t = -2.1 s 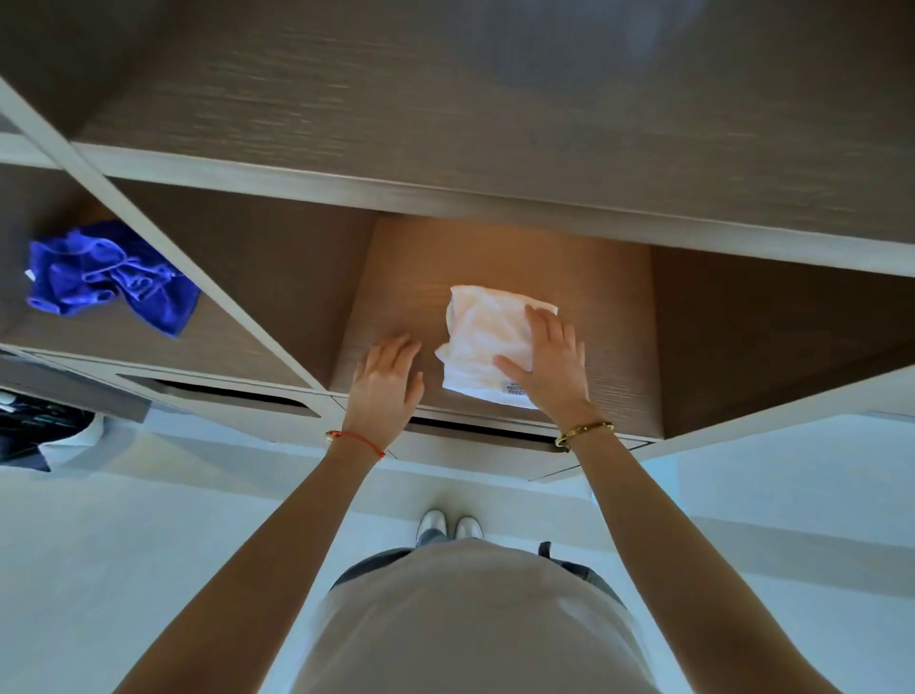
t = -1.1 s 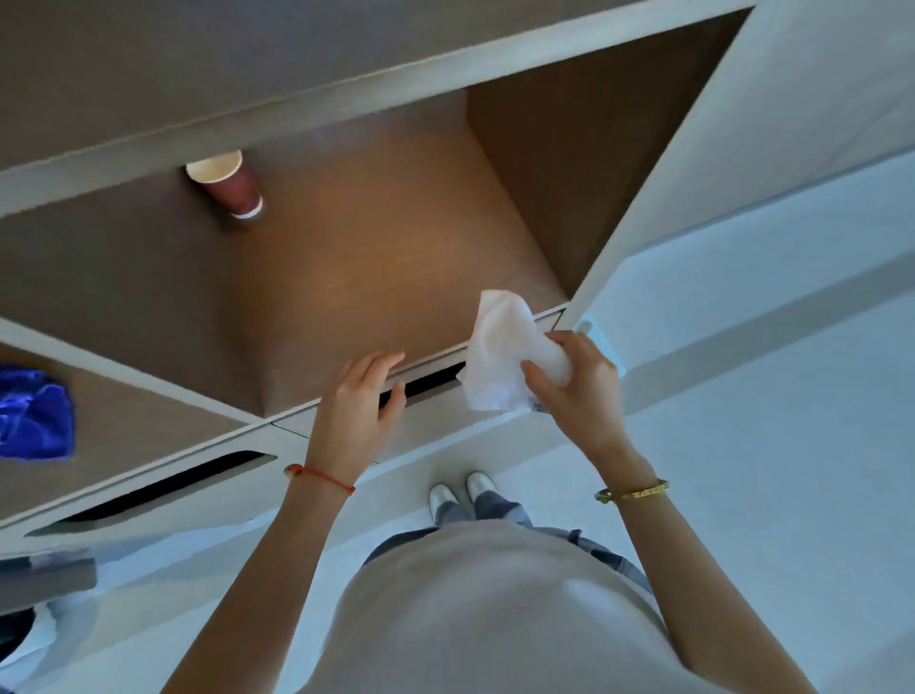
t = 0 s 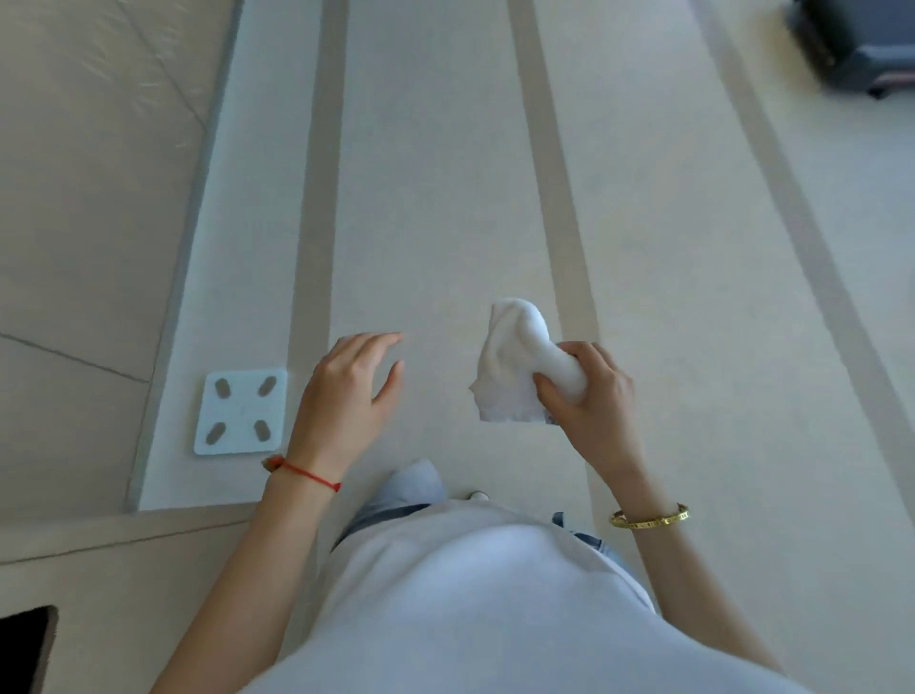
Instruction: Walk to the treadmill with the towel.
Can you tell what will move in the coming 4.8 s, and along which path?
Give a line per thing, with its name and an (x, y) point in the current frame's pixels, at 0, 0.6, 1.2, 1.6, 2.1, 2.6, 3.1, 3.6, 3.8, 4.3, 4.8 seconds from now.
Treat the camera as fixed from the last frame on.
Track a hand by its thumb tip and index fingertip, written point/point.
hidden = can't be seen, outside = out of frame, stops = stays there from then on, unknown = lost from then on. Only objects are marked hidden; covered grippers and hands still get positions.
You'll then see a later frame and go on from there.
small white towel: (520, 363) (706, 204) (862, 105) outside outside outside outside outside outside outside outside
left hand: (390, 366)/(394, 340) (630, 145)/(630, 145) (806, 39)/(804, 47) outside outside outside outside outside outside outside outside
right hand: (542, 381)/(553, 359) (717, 220)/(732, 210) (868, 118)/(886, 111) outside outside outside outside outside outside outside outside

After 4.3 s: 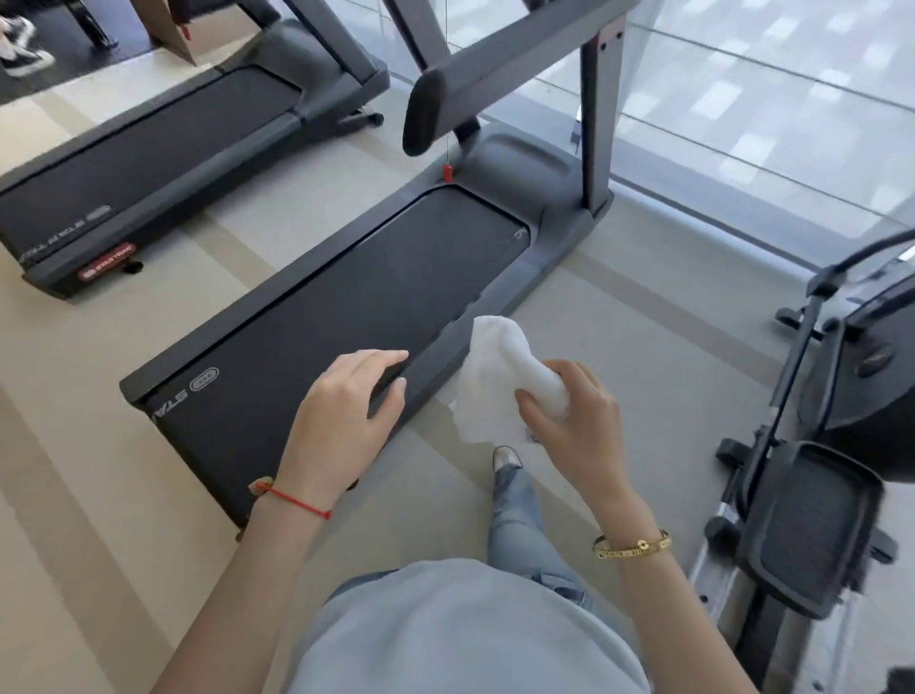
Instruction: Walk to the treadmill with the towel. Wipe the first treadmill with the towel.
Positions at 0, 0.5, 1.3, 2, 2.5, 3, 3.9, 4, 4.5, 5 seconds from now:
small white towel: (502, 381) (536, 141) (482, 46) (504, 48) (479, 50) (465, 60) (478, 52) (472, 52) (479, 47) (511, 34)
left hand: (394, 383)/(400, 359) (461, 160)/(457, 142) (437, 67)/(431, 66) (430, 67)/(427, 74) (432, 63)/(425, 73) (424, 66)/(415, 76) (427, 64)/(420, 83) (427, 64)/(421, 83) (426, 65)/(422, 78) (457, 46)/(456, 58)
right hand: (524, 398)/(534, 379) (554, 149)/(559, 129) (492, 26)/(470, 1) (489, 16)/(500, 43) (483, 65)/(451, 39) (450, 38)/(461, 64) (479, 44)/(469, 47) (466, 42)/(464, 50) (472, 27)/(478, 44) (509, 24)/(505, 26)

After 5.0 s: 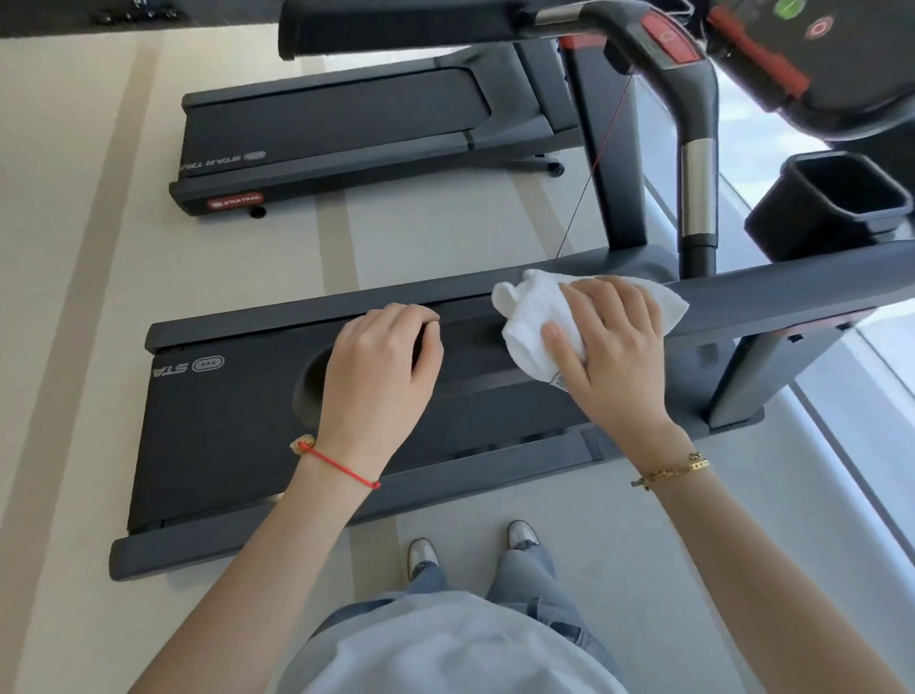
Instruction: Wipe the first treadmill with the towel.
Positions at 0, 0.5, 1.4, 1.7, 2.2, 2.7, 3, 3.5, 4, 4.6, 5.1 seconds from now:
small white towel: (560, 322) (613, 310) (623, 312) (567, 322) (486, 337) (456, 338) (401, 353) (537, 322) (632, 306) (768, 277) (824, 277)
left hand: (423, 326)/(428, 329) (501, 294)/(495, 324) (488, 293)/(487, 326) (478, 293)/(474, 336) (387, 335)/(364, 326) (345, 358)/(324, 332) (351, 358)/(327, 338) (454, 330)/(455, 319) (564, 307)/(558, 311) (698, 267)/(687, 287) (711, 257)/(679, 294)
right hand: (555, 314)/(567, 298) (610, 277)/(629, 299) (636, 314)/(612, 294) (558, 312)/(573, 306) (469, 325)/(492, 321) (440, 329)/(452, 330) (384, 344)/(407, 336) (532, 346)/(540, 297) (629, 320)/(631, 285) (785, 251)/(779, 273) (831, 268)/(818, 253)

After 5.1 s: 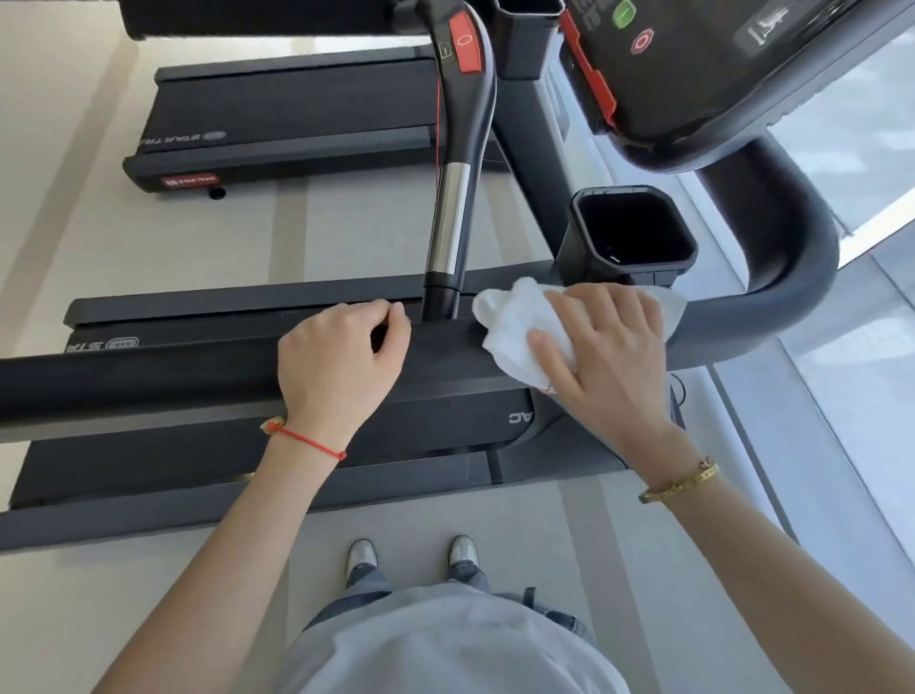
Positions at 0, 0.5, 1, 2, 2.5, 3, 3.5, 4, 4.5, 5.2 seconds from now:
small white towel: (546, 332) (462, 339) (357, 347) (23, 377) (19, 371) (30, 372) (128, 366) (218, 358) (338, 349) (500, 338)
left hand: (391, 299)/(386, 335) (339, 308)/(341, 333) (219, 332)/(235, 338) outside outside outside outside (28, 337)/(80, 349) (225, 329)/(238, 357) (404, 321)/(411, 334)
right hand: (539, 323)/(554, 302) (454, 333)/(475, 307) (342, 359)/(372, 317) outside/(46, 346) outside/(46, 360) outside/(65, 361) (98, 387)/(158, 328) (194, 384)/(241, 319) (308, 366)/(347, 312) (476, 358)/(493, 307)

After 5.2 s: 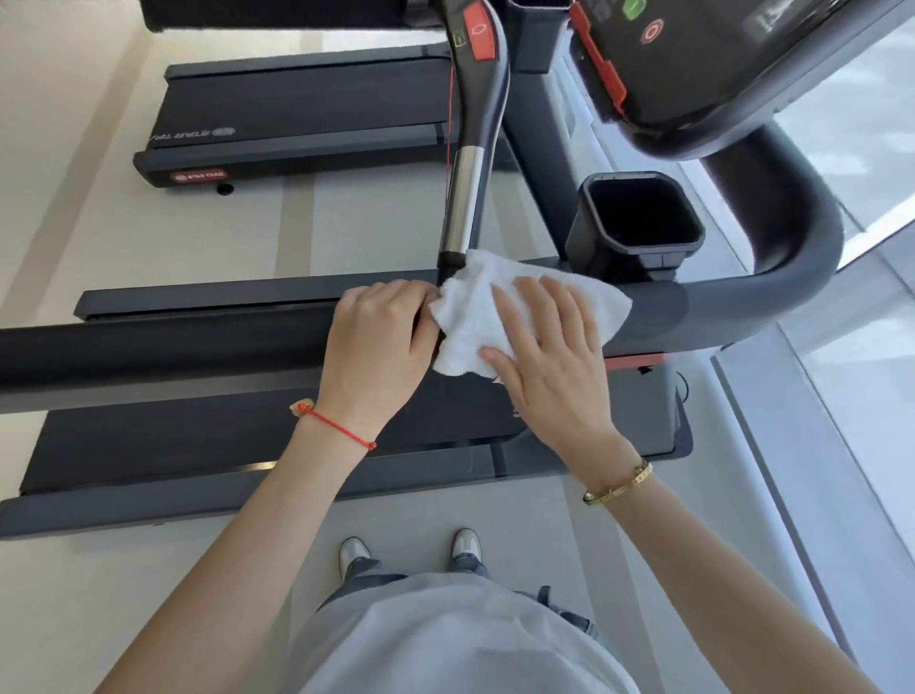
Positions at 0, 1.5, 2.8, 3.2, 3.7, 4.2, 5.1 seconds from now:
small white towel: (512, 315) (242, 334) (60, 339) (177, 328) (373, 320) (622, 304) (706, 228)
left hand: (420, 297)/(426, 311) (137, 309)/(159, 320) outside (43, 332)/(78, 322) (252, 307)/(275, 318) (496, 294)/(502, 296) (595, 207)/(577, 198)
right hand: (489, 334)/(506, 286) (210, 311)/(250, 308) (19, 325)/(106, 314) (146, 349)/(186, 300) (348, 334)/(380, 290) (613, 309)/(629, 278) (698, 210)/(717, 218)

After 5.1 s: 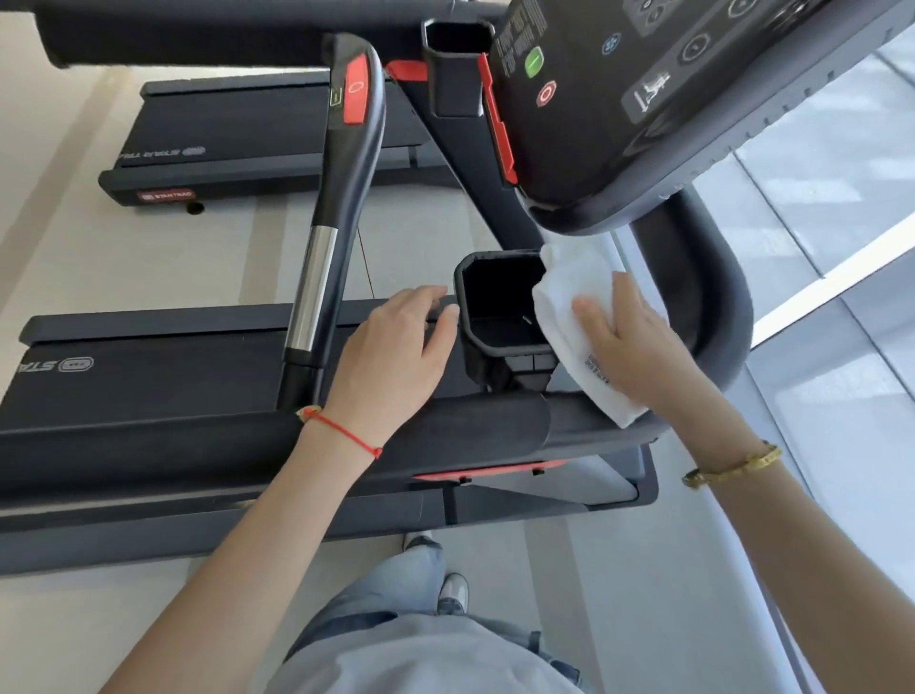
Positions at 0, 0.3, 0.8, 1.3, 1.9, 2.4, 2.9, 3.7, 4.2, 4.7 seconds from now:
small white towel: (589, 322) (621, 296) (545, 289) (488, 281) (490, 279) (555, 303) (558, 310) (510, 281) (541, 293) (553, 306)
left hand: (450, 303)/(445, 284) (461, 284)/(455, 266) (470, 288)/(457, 269) (470, 288)/(463, 310) (470, 287)/(466, 302) (471, 284)/(460, 244) (470, 285)/(466, 253) (473, 280)/(462, 278) (472, 285)/(462, 244) (473, 288)/(464, 248)
right hand: (578, 303)/(601, 311) (632, 275)/(645, 289) (538, 264)/(543, 233) (478, 262)/(469, 242) (485, 263)/(482, 242) (538, 285)/(559, 280) (551, 289)/(570, 293) (510, 262)/(505, 241) (536, 276)/(551, 263) (548, 293)/(567, 293)

